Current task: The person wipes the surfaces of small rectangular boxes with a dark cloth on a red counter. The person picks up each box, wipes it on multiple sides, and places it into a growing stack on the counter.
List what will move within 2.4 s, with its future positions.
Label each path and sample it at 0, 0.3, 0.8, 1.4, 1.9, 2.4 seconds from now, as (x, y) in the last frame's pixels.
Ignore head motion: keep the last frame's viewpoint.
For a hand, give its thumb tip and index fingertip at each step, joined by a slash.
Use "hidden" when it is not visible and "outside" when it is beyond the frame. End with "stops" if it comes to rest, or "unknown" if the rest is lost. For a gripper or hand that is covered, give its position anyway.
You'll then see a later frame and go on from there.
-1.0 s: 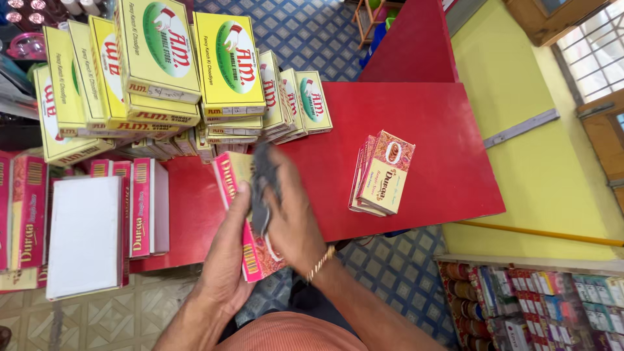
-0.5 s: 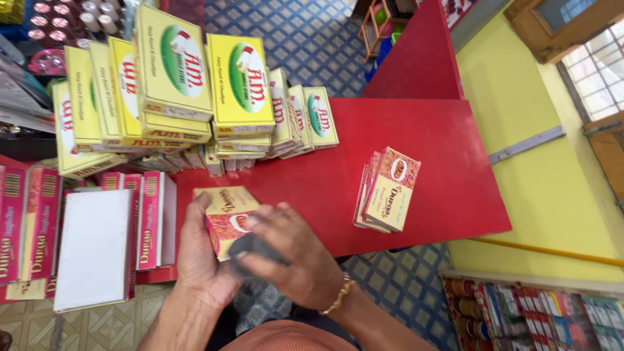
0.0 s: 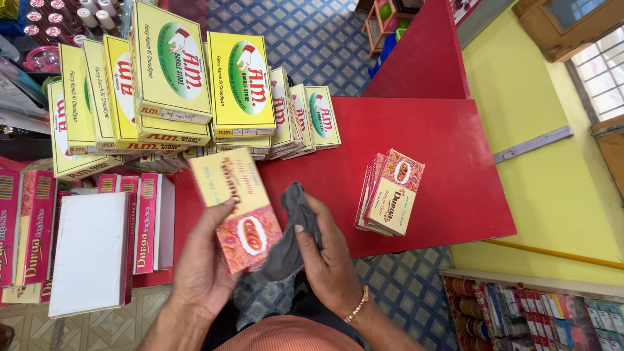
pink and cream Durga box: (235, 209) (270, 238) (291, 234) (287, 243) (284, 252) (265, 241)
dark grey cloth: (291, 234) (294, 202) (318, 200) (323, 233) (323, 213) (290, 198)
left hand: (227, 205)/(250, 200) (269, 235)/(282, 229) (296, 233)/(303, 222) (306, 244)/(303, 212) (274, 263)/(276, 230) (252, 248)/(245, 200)
right hand: (299, 228)/(299, 197) (297, 194)/(293, 169) (322, 195)/(321, 169) (323, 254)/(322, 222) (326, 207)/(331, 172) (271, 260)/(276, 224)

